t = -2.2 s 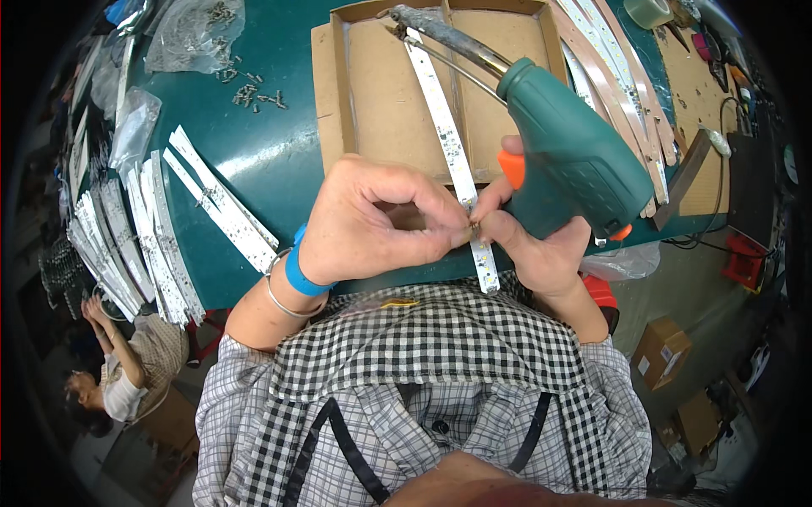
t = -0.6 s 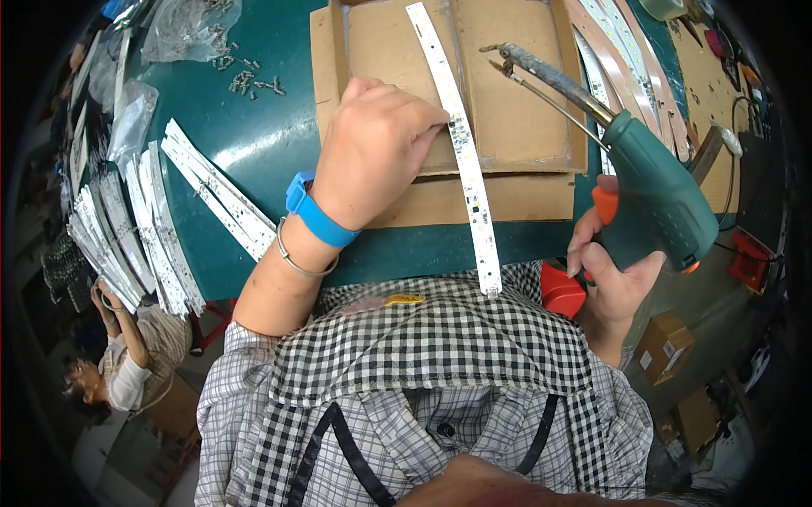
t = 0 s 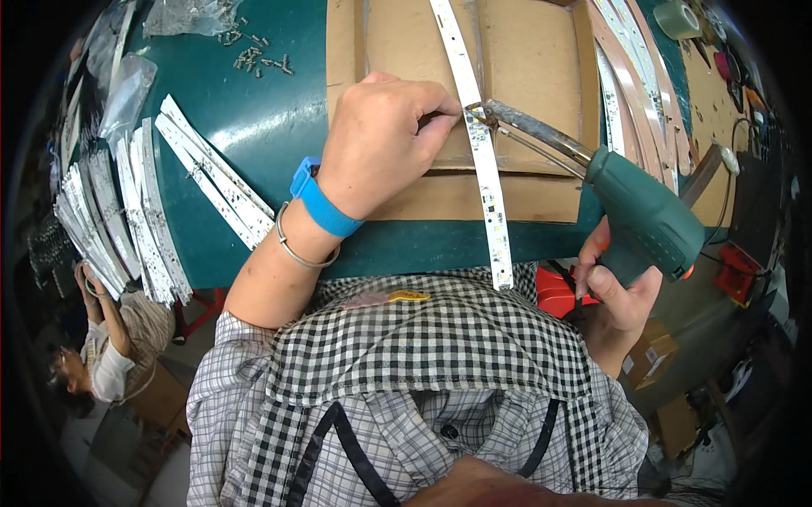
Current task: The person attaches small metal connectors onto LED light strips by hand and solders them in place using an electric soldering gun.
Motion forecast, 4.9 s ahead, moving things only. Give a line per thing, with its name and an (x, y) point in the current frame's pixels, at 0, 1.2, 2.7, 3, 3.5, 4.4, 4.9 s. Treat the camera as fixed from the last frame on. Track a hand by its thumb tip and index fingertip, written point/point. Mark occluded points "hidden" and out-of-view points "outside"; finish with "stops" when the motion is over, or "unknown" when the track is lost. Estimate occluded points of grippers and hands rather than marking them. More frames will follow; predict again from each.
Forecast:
green soldering gun: (631, 203) (641, 195) (674, 145) (666, 137) (674, 139) (698, 150) (617, 151)
white LED strip: (481, 137) (481, 137) (229, 150) (217, 159) (206, 162) (210, 156) (210, 156)
left hand: (446, 117)/(455, 107) (449, 117)/(456, 109) (278, 191)/(295, 167) (253, 188)/(267, 167) (265, 251)/(250, 192) (286, 68)/(285, 58) (282, 66)/(287, 54)
right hand: (599, 272)/(608, 207) (596, 268)/(611, 203) (644, 165)/(690, 154) (644, 161)/(684, 145) (653, 161)/(691, 146) (673, 184)/(712, 161) (535, 216)/(574, 176)

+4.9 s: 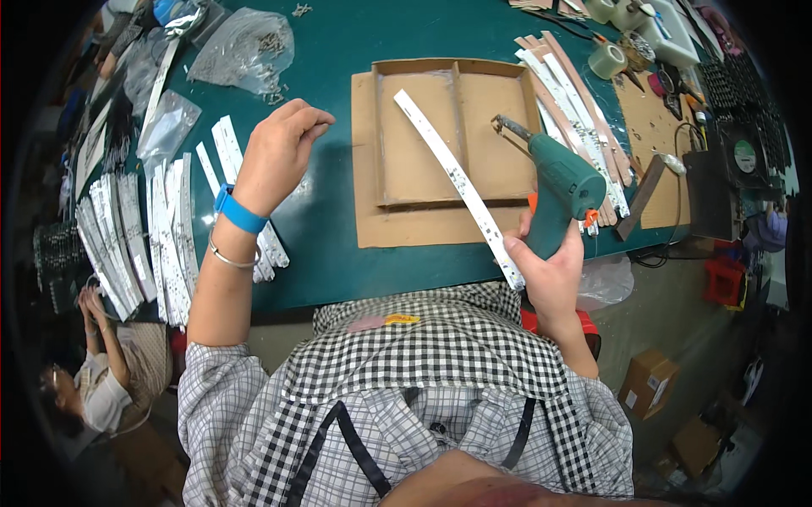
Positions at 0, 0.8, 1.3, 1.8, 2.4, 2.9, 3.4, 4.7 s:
green soldering gun: (561, 175) (546, 149) (547, 136) (516, 152) (527, 148) (573, 173) (580, 198) (568, 212)
small metal connector: hidden (461, 195) (449, 181) (462, 191) (435, 181) (432, 177) stops
left hand: (321, 128)/(326, 120) (446, 196)/(448, 186) (443, 175)/(457, 176) (456, 196)/(460, 184) (425, 192)/(429, 180) (421, 185)/(426, 177) stops
right hand: (509, 235)/(534, 201) (490, 205)/(504, 177) (489, 190)/(517, 139) (462, 211)/(470, 171) (481, 205)/(499, 157) (520, 228)/(542, 180) (562, 252)/(566, 201) (545, 270)/(552, 228)

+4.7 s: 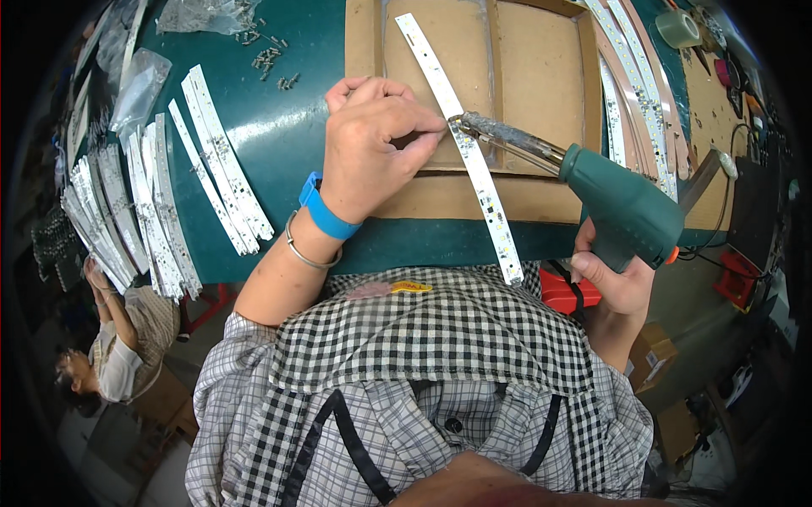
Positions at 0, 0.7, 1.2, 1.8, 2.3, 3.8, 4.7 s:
green soldering gun: (615, 200) (669, 198) (621, 202) (723, 218) (647, 174) (552, 163) (586, 128)
white LED strip: (468, 142) (468, 142) (468, 142) (468, 142) (423, 138) (246, 153) (246, 153)
left hand: (431, 129)/(438, 127) (433, 129)/(440, 124) (431, 129)/(438, 124) (427, 152)/(436, 127) (451, 270)/(481, 244) (292, 75)/(284, 73) (301, 77)/(299, 71)
right hand: (575, 265)/(592, 215) (620, 261)/(636, 189) (581, 266)/(600, 203) (656, 224)/(700, 194) (619, 192)/(652, 178) (523, 209)/(580, 167) (532, 180)/(568, 157)

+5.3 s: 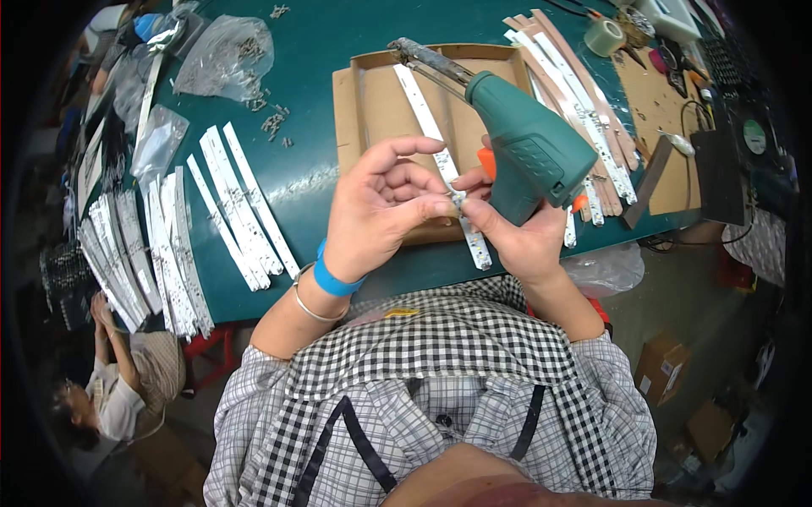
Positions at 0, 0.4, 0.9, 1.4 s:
green soldering gun: (523, 136) (517, 133) (529, 131) (570, 144)
small metal connector: (458, 199) (452, 198) (461, 193) (427, 148)
left hand: (445, 198)/(432, 144) (453, 217)/(445, 158) (454, 211)/(452, 188) (418, 149)/(420, 139)
right hand: (465, 205)/(486, 141) (461, 198)/(482, 141) (470, 188)/(485, 154) (512, 197)/(532, 152)

